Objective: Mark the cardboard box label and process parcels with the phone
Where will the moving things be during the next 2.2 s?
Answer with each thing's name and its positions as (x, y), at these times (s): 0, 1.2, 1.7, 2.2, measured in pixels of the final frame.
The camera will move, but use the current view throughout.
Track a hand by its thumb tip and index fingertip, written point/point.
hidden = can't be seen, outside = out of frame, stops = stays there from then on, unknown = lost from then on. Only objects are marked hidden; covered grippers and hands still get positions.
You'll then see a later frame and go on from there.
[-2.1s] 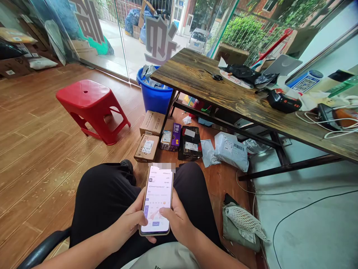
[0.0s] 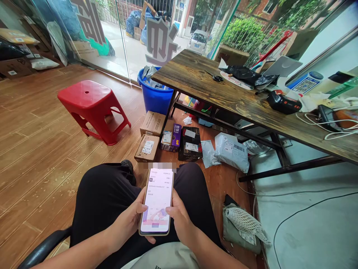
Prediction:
right hand: (164, 207)/(157, 188) (156, 221)/(156, 188) stops

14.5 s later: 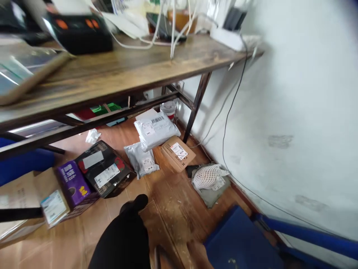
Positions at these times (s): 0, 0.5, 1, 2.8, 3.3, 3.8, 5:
right hand: (177, 212)/(178, 207) outside outside unknown

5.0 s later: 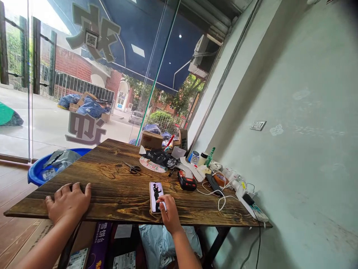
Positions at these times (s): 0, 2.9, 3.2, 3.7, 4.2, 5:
black smartphone: (214, 185) (213, 184) (217, 177) (222, 164) (222, 165) (218, 162)
right hand: (161, 203)/(157, 199) (211, 190)/(216, 191) (216, 180)/(221, 180) (230, 171)/(221, 166) (237, 166)/(220, 167) (237, 164)/(218, 164)

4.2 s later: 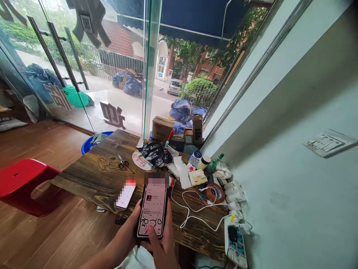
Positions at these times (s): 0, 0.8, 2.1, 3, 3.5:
black smartphone: (153, 208) (146, 205) (145, 204) (144, 205) (150, 208)
left hand: (142, 204)/(150, 198) (134, 209)/(142, 191) (142, 215)/(138, 192) (132, 218)/(138, 194) (140, 217)/(143, 198)
right hand: (154, 224)/(166, 202) (143, 227)/(161, 200) (150, 219)/(159, 195) (147, 219)/(158, 198) (153, 210)/(163, 196)

